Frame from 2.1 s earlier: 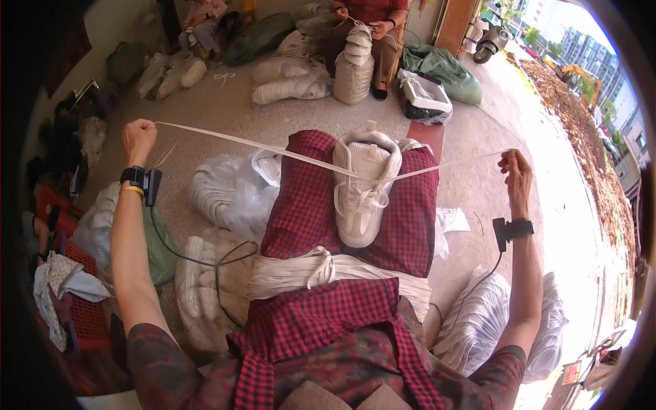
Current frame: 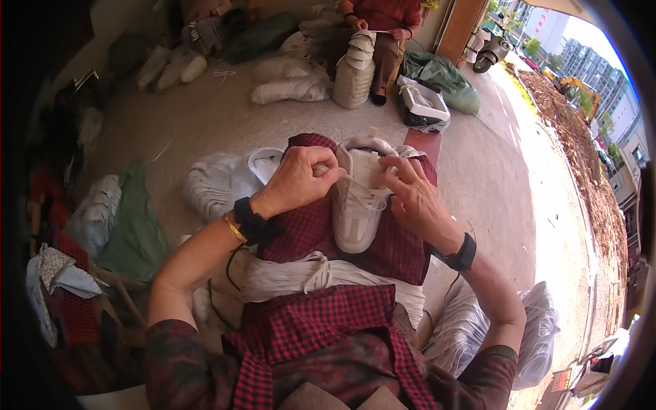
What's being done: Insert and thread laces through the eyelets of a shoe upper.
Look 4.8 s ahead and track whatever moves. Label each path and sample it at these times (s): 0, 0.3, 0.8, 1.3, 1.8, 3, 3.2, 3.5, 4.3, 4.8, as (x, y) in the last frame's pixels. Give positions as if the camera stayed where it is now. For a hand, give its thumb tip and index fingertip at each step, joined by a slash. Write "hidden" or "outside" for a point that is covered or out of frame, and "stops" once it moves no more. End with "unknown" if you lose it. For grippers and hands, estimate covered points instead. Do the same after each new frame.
white flat shoelace: (363, 191) (367, 185) (357, 191) (359, 192) (357, 185) (362, 185) (362, 187) (367, 203) (376, 204) (375, 203)
left hand: (339, 171)/(327, 170) (322, 149)/(310, 154) (340, 199)/(351, 166) (344, 197)/(354, 166) (338, 159)/(325, 162) (352, 173)/(340, 177) (369, 167)/(356, 168) (366, 160)/(345, 168) (360, 177)/(363, 173) (356, 184)/(362, 179)
right hand: (403, 196)/(381, 178) (395, 198)/(381, 183) (377, 210)/(372, 202) (377, 216)/(376, 210) (384, 200)/(384, 187) (385, 185)/(386, 175) (382, 195)/(383, 183) (361, 294)/(351, 282) (558, 141)/(545, 147) (398, 204)/(400, 203)

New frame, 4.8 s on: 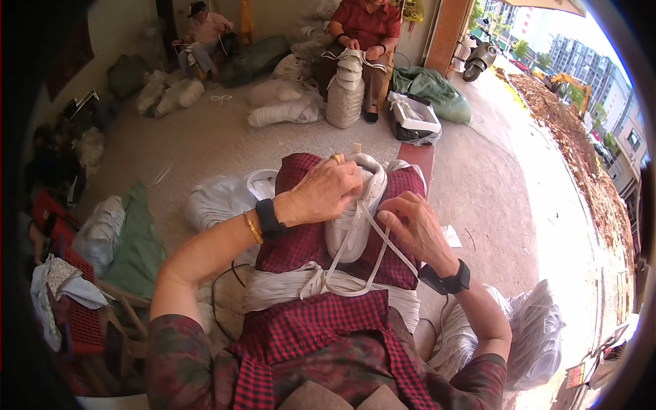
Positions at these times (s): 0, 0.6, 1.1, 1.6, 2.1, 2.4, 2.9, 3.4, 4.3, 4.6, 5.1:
white flat shoelace: (365, 213) (371, 206) (395, 208) (362, 202) (343, 206) (338, 207) (342, 211) (318, 248) (313, 252) stops
left hand: (347, 196)/(351, 192) (342, 206)/(354, 202) (342, 229)/(353, 227) (203, 149)/(221, 155) (351, 167)/(350, 154) (355, 186)/(356, 170) (345, 188)/(351, 173) (343, 204)/(342, 193) (336, 207)/(338, 198) (336, 207)/(339, 199) (335, 205)/(333, 201)
right hand: (386, 212)/(389, 212) (521, 205)/(503, 211) (566, 218)/(568, 195) (562, 246)/(563, 239) (380, 191)/(374, 187) (370, 200)/(371, 197) (369, 202)/(369, 200) (370, 200)/(371, 197) (366, 200)/(367, 194) (363, 198)/(364, 192) (360, 200)/(362, 199)

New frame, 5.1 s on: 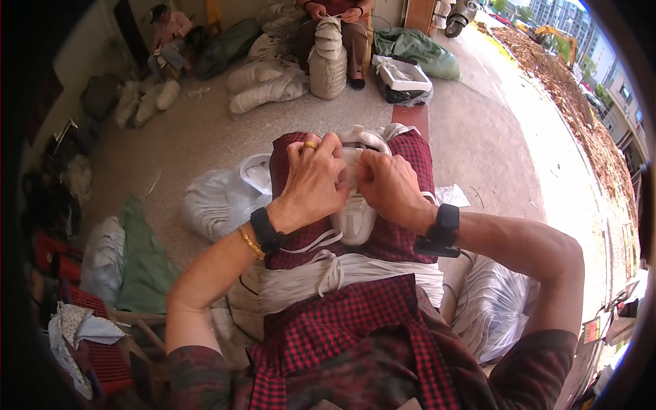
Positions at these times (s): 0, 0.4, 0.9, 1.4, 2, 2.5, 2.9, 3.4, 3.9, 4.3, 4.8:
white flat shoelace: (322, 239) (324, 239) (332, 186) (309, 183) (317, 188) (365, 183) (353, 186) (354, 173) (356, 170) (369, 179) (360, 174)
left hand: (339, 185)/(336, 181) (339, 186)/(342, 179) (240, 163)/(239, 160) (72, 186)/(71, 185) (284, 156)/(281, 153) (321, 180)/(313, 178) (331, 185)/(320, 181) (345, 154)/(330, 152) (247, 162)/(248, 157) (72, 166)/(72, 157) (110, 154)/(111, 140)
right hand: (366, 175)/(367, 174) (362, 178)/(360, 174) (380, 184)/(367, 167) (384, 175)/(367, 162) (356, 195)/(350, 186) (486, 149)/(477, 166) (396, 202)/(391, 180) (373, 174)/(385, 162) (440, 164)/(445, 162) (573, 179)/(574, 180) (483, 156)/(481, 151)

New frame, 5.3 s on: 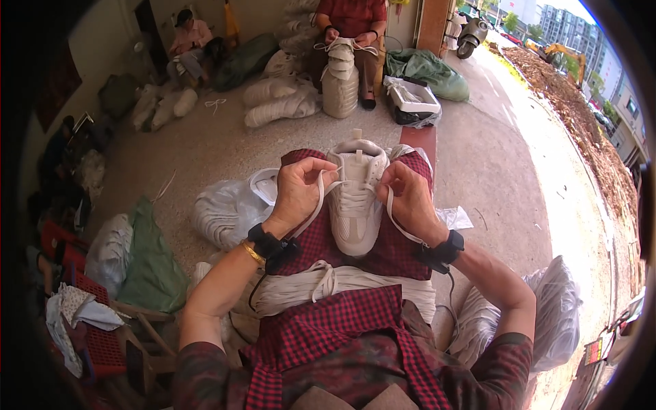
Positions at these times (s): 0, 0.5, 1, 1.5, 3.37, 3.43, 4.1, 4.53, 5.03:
left hand: (334, 173)/(334, 168) (335, 184)/(334, 183) (337, 185)/(334, 184) (335, 182)/(331, 180) (352, 162)/(351, 166) (355, 154)/(357, 160) (345, 160)/(348, 165) (326, 159)/(331, 163) (346, 161)/(351, 166)
right hand: (381, 189)/(384, 185) (378, 191)/(385, 183) (373, 185)/(377, 178) (375, 186)/(380, 180) (369, 161)/(362, 174) (372, 161)/(363, 175) (365, 188)/(361, 179) (364, 178)/(365, 172) (354, 179)/(360, 176)

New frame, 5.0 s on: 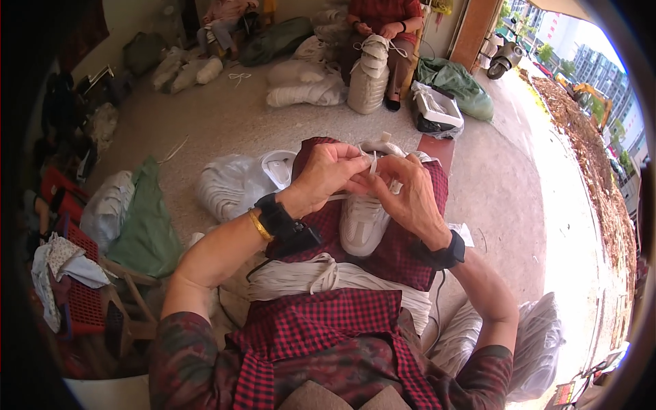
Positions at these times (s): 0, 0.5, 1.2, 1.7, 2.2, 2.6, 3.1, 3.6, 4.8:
white flat shoelace: (365, 191) (368, 185) (368, 192) (365, 186) (366, 185) (377, 179) (372, 182) stops
left hand: (368, 158)/(371, 164) (227, 126)/(230, 128) (343, 185)/(341, 173) (346, 159)/(334, 164) (345, 165)/(346, 148) (362, 169)/(362, 160) (365, 177)/(365, 160) (365, 166)/(348, 163) (256, 132)/(263, 123)
right hand: (373, 178)/(379, 175) (497, 168)/(492, 176) (394, 207)/(390, 198) (395, 191)/(385, 176) (386, 180)/(384, 168) (427, 165)/(428, 159) (404, 187)/(404, 164) (401, 191)/(399, 172) (478, 188)/(481, 185)

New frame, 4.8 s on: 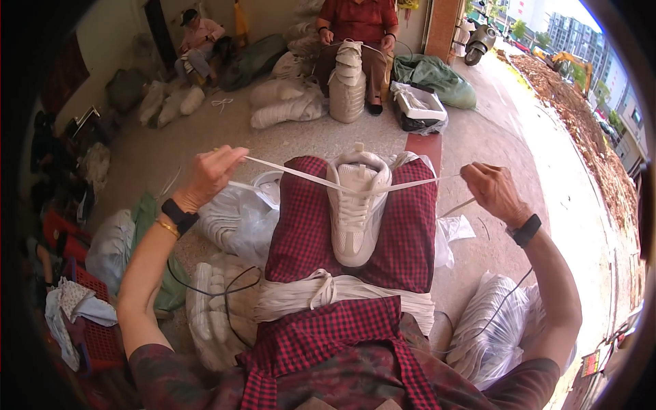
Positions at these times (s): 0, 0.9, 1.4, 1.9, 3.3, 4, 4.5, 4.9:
white flat shoelace: (359, 194) (357, 203) (355, 203) (357, 203) (366, 207) (361, 204) stops
left hand: (240, 160)/(245, 151) (211, 148)/(217, 137) (333, 186)/(337, 181) (330, 189)/(331, 184) (338, 185)/(347, 177) (350, 179)/(344, 179) (389, 109)/(387, 124) (339, 89)/(351, 100)
right hand: (466, 180)/(469, 176) (445, 199)/(445, 195) (387, 202)/(389, 194) (385, 199)/(381, 180) (391, 184)/(392, 186) (383, 85)/(373, 100) (390, 101)/(381, 104) (399, 147)/(384, 161)

